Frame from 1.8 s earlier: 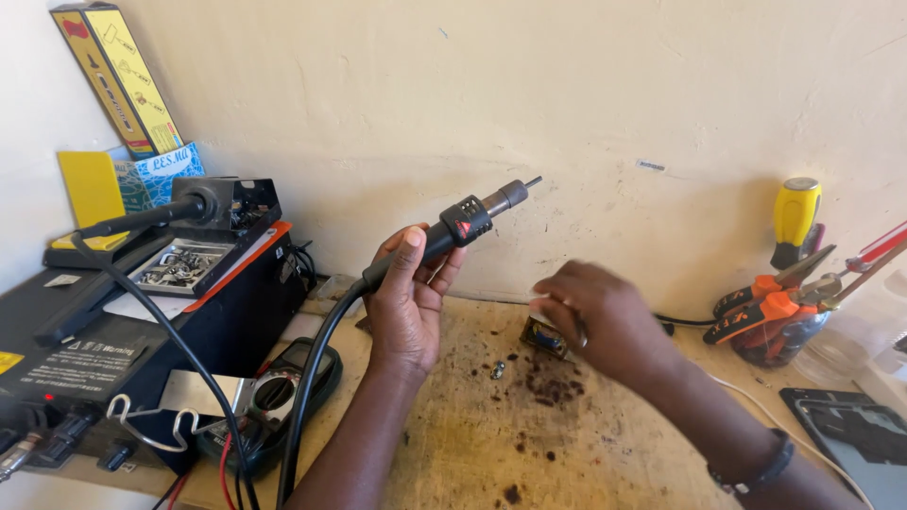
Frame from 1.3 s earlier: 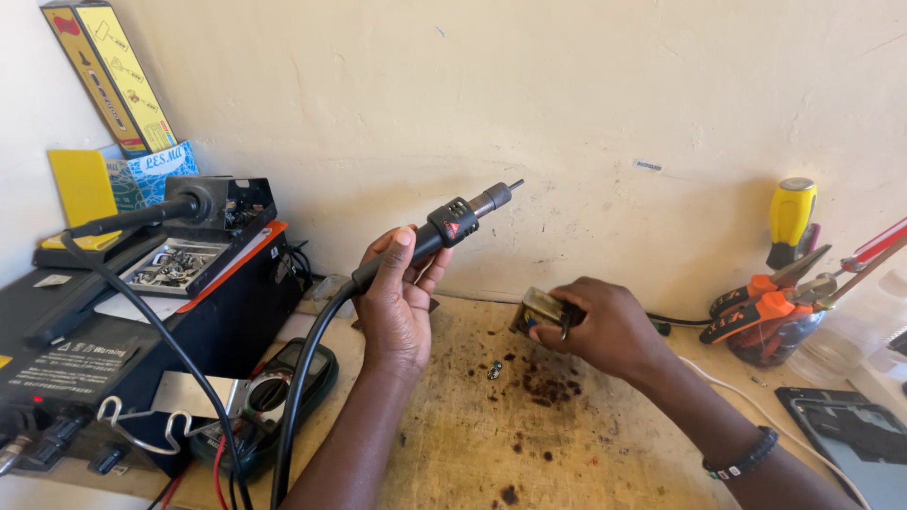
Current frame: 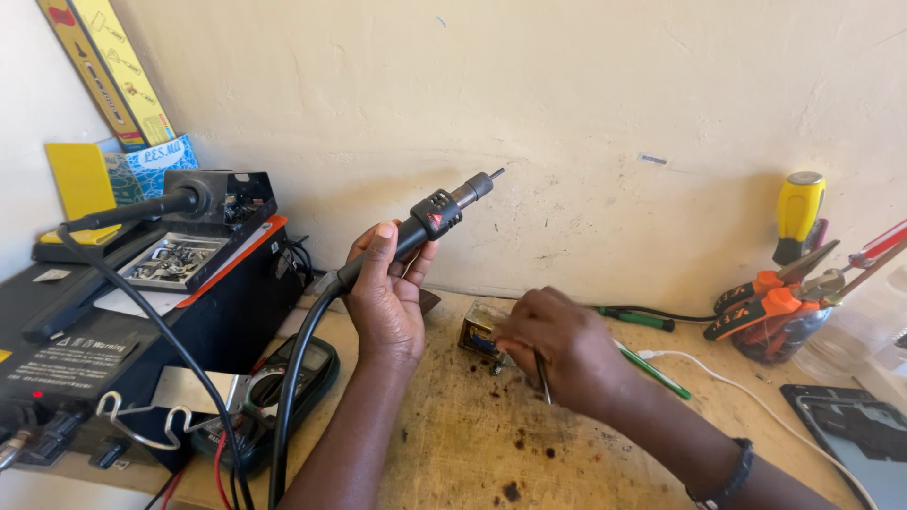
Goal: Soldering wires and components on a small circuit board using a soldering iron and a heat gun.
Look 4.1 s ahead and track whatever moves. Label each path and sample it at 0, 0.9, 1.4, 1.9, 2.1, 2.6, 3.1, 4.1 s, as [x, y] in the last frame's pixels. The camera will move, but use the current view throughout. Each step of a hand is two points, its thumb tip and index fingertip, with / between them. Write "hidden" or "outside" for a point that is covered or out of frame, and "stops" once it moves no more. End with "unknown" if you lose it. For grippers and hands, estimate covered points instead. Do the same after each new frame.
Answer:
black heat gun with hose: [429, 218] [440, 227] [438, 245] stops
thin metal tweezers: [543, 377] [527, 407] [569, 328] [529, 336] [533, 335] [560, 357] [562, 333] [541, 344]
right hand: [498, 343]/[493, 333] [523, 373]/[502, 376] [531, 341]/[528, 317] [502, 340]/[500, 301] [507, 349]/[503, 308] [554, 332]/[528, 338] [528, 332]/[518, 318] [507, 338]/[502, 301]

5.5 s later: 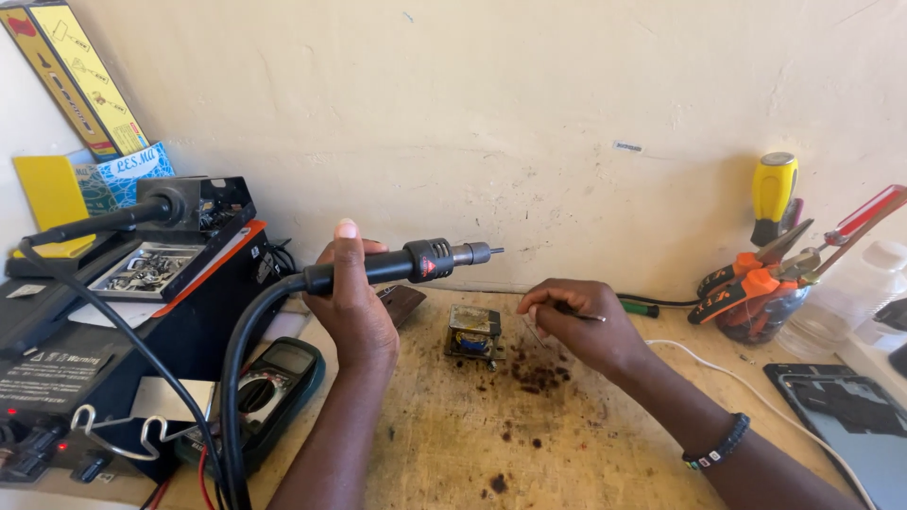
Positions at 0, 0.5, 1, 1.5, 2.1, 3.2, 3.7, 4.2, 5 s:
black heat gun with hose: [421, 261] [463, 293] [492, 332] [491, 334] [492, 332] [486, 325] [494, 337] [486, 325] [488, 327]
thin metal tweezers: [574, 313] [591, 286] [576, 300] [572, 299] [552, 309] [545, 316] stops
left hand: [344, 227]/[378, 250] [429, 200]/[444, 253] [502, 251]/[491, 284] [501, 257]/[488, 286] [505, 265]/[489, 294] [526, 280]/[498, 308] stops
right hand: [539, 318]/[521, 318] [550, 288]/[545, 278] [539, 302]/[529, 291] [540, 302]/[529, 295] [529, 328]/[532, 319] [521, 341]/[521, 331] stops

